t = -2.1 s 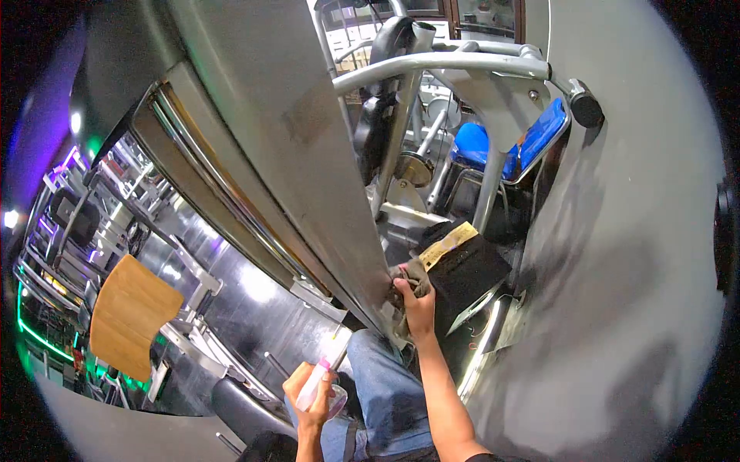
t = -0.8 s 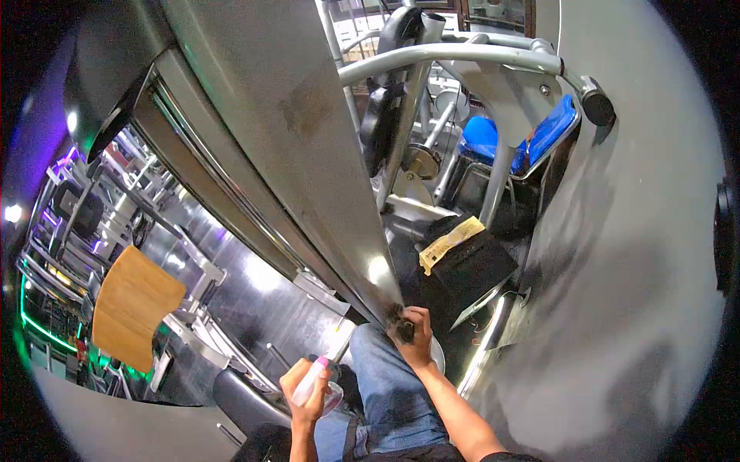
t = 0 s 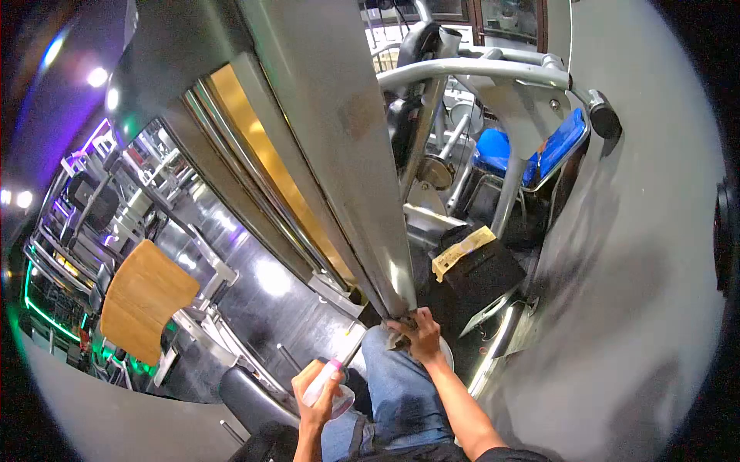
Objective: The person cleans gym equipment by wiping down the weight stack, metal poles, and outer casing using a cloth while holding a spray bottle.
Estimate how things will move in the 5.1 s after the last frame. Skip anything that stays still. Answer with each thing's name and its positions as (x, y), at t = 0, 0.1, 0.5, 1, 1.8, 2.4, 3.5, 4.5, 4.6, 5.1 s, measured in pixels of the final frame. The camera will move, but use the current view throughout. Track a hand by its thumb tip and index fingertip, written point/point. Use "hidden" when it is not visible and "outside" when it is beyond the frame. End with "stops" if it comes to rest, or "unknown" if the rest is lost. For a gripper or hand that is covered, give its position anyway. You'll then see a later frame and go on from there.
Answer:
clear spray bottle with pink nozzle: (332, 392) (331, 392) (329, 383) (349, 331) (335, 301) (329, 310) (262, 346) (252, 328) (252, 323) (270, 268)
grey-green cleaning cloth: (400, 331) (397, 323) (402, 323) (421, 263) (417, 209) (426, 259) (359, 277) (375, 272) (394, 269) (410, 194)
left hand: (337, 369)/(339, 376) (337, 369)/(339, 376) (332, 362)/(336, 367) (351, 308)/(357, 304) (332, 277)/(343, 278) (328, 277)/(347, 266) (256, 326)/(286, 313) (245, 306)/(284, 286) (235, 295)/(291, 277) (248, 217)/(313, 222)
right hand: (400, 328)/(386, 321) (393, 318)/(378, 311) (392, 316)/(388, 307) (406, 245)/(416, 235) (398, 198)/(396, 192) (402, 248)/(419, 234) (352, 274)/(350, 243) (361, 249)/(373, 228) (368, 244)/(385, 225) (389, 188)/(403, 158)

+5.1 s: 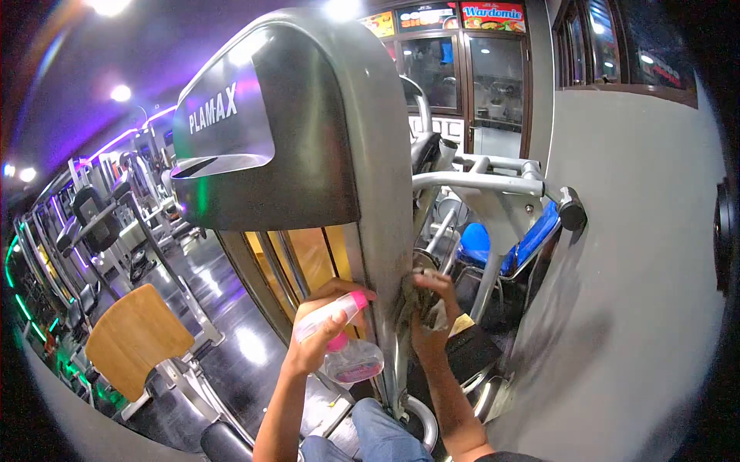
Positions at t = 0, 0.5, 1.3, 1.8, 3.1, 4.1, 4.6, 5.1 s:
clear spray bottle with pink nozzle: (342, 344) (343, 352) (345, 344) (290, 316) (251, 248) (234, 144) (240, 169) (238, 173)
grey-green cleaning cloth: (421, 300) (427, 242) (445, 235) (424, 303) (396, 271) (420, 258) (430, 155) (432, 122)
left hand: (344, 315)/(363, 317) (339, 313)/(358, 321) (354, 317)/(369, 326) (312, 273)/(315, 285) (273, 195)/(285, 213) (223, 103)/(283, 156) (213, 122)/(262, 172) (212, 117)/(260, 176)
right hand: (407, 296)/(418, 277) (422, 227)/(425, 217) (421, 211)/(427, 199) (411, 289)/(418, 270) (371, 259)/(369, 237) (402, 237)/(415, 228) (409, 143)/(420, 124) (403, 105)/(402, 99)

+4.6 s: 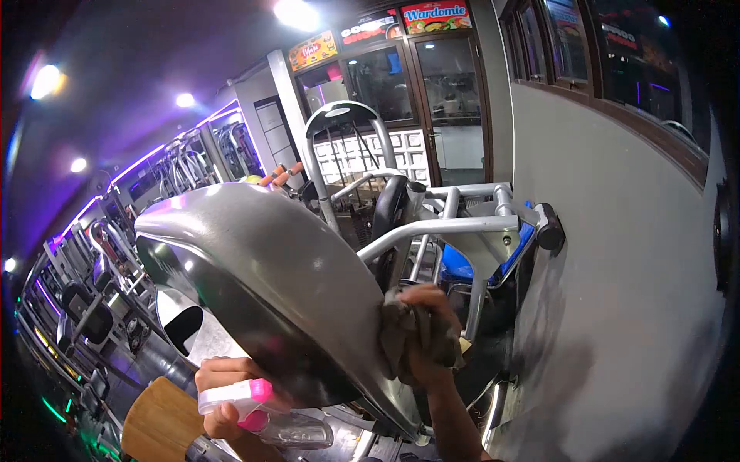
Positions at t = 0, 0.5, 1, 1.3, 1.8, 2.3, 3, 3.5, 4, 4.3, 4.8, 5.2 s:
clear spray bottle with pink nozzle: (268, 420) (267, 421) (260, 419) (253, 421) (245, 419) (230, 412) (201, 390) (202, 394) stops
grey-green cleaning cloth: (414, 335) (411, 284) (387, 287) (399, 332) (251, 206) (340, 350) (389, 236) (228, 264) (222, 336) (269, 350) (272, 391) (277, 341)
left hand: (229, 408)/(274, 390) (222, 399)/(272, 389) (211, 391)/(270, 388) (218, 391)/(273, 390) (222, 374)/(272, 380) (207, 370)/(267, 377) (174, 342)/(231, 355) (182, 351)/(234, 367) (189, 363)/(234, 377) (205, 366)/(236, 383) (197, 366)/(232, 379) (190, 363)/(229, 376)
right hand: (393, 323)/(400, 293) (379, 271)/(375, 252) (348, 274)/(356, 247) (351, 317)/(358, 291) (240, 214)/(228, 184) (313, 330)/(287, 307) (344, 222)/(348, 200) (216, 253)/(191, 225) (221, 304)/(195, 287) (270, 306)/(239, 287) (271, 361)/(254, 334) (272, 304)/(253, 267)

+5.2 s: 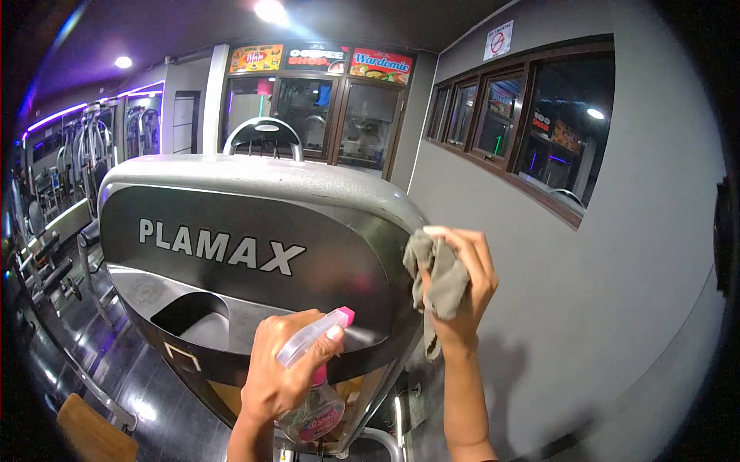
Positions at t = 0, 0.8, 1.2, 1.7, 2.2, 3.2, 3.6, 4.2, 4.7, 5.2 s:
clear spray bottle with pink nozzle: (311, 383) (312, 387) (317, 387) (318, 384) (323, 385) (294, 391) (218, 370) (215, 371) (205, 366) (197, 364)
grey-green cleaning cloth: (436, 277) (430, 307) (414, 363) (414, 331) (412, 362) (346, 405) (394, 382) (402, 376) (303, 344) (367, 332)
left hand: (341, 325)/(330, 347) (348, 335)/(333, 351) (351, 338)/(332, 353) (351, 341)/(329, 355) (354, 346)/(328, 355) (305, 354)/(308, 349) (207, 320)/(223, 310) (211, 328)/(231, 338) (217, 322)/(235, 341) (220, 326)/(231, 344)
right hand: (422, 259)/(432, 232) (424, 288)/(434, 267) (403, 345)/(419, 333) (409, 311)/(423, 293) (411, 343)/(420, 329) (334, 399)/(343, 376) (388, 356)/(400, 344) (393, 354)/(404, 337) (319, 325)/(312, 317) (372, 312)/(364, 304)

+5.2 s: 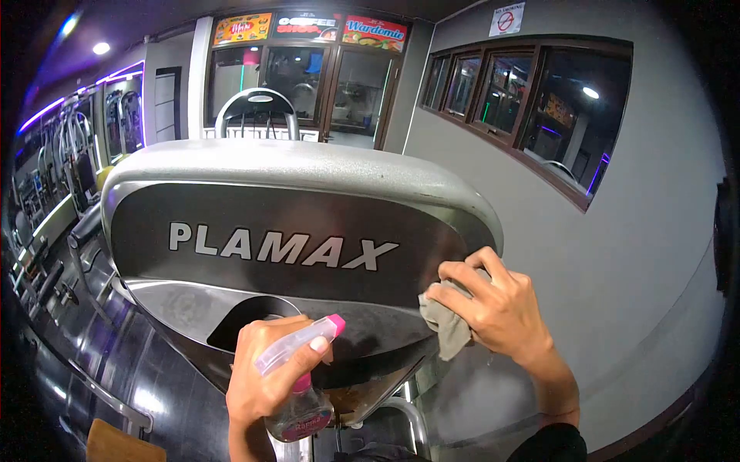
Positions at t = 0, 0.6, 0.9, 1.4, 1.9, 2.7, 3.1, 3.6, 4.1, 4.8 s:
clear spray bottle with pink nozzle: (297, 386) (305, 384) (309, 380) (316, 384) (321, 369) (231, 206) (249, 196) (196, 172) (171, 186) (130, 229)
grey-green cleaning cloth: (447, 316) (462, 315) (418, 288) (462, 276) (482, 268) (468, 198) (439, 182) (361, 155) (432, 193) (413, 254)
left hand: (327, 343)/(321, 352) (328, 349)/(327, 328) (319, 343)/(318, 317) (306, 309)/(320, 336) (300, 278)/(321, 317) (290, 116)/(273, 158) (315, 146)/(341, 134) (265, 100)/(250, 163) (231, 137)/(263, 146) (189, 162)/(192, 209)
right hand: (450, 298)/(443, 291) (465, 290)/(454, 276) (424, 264)/(410, 249) (457, 241)/(450, 228) (482, 238)/(479, 220) (463, 181)/(441, 150) (431, 189)/(415, 144) (390, 155)/(335, 133) (459, 193)/(412, 155) (417, 237)/(407, 208)

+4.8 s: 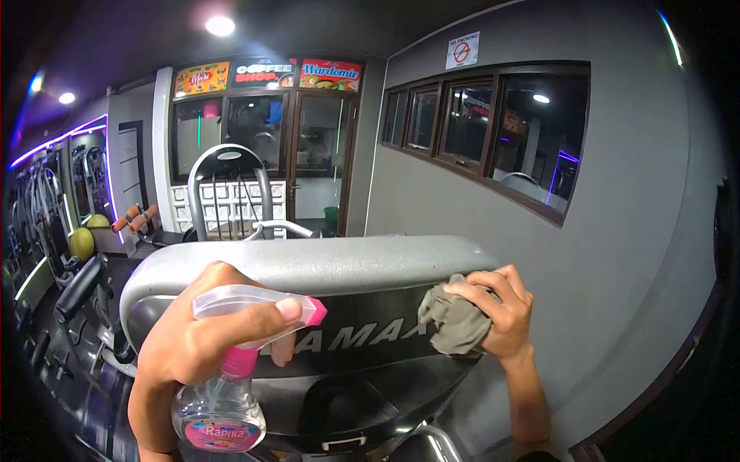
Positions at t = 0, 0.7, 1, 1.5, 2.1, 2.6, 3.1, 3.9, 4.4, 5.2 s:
clear spray bottle with pink nozzle: (232, 375) outside (313, 459) (307, 456) (313, 457) (314, 458) (313, 458) (325, 459) stops
grey-green cleaning cloth: (456, 318) (454, 335) (390, 355) (406, 361) (414, 371) (407, 389) (402, 404) (402, 439) (438, 423) (420, 432)
left hand: (298, 305)/(288, 336) (317, 404)/(317, 425) (328, 399)/(332, 418) (313, 402)/(329, 411) (317, 405)/(333, 422) (320, 409)/(329, 428) (328, 424)/(333, 425) (344, 425)/(339, 427) (346, 425)/(337, 428) (330, 425)/(330, 423)
right hand: (453, 302)/(445, 284) (457, 315)/(442, 305) (400, 332)/(381, 324) (413, 345)/(393, 336) (432, 370)/(411, 351) (430, 384)/(396, 368) (424, 403)/(393, 377) (389, 436)/(402, 419) (418, 421)/(433, 407) (400, 438)/(406, 427)

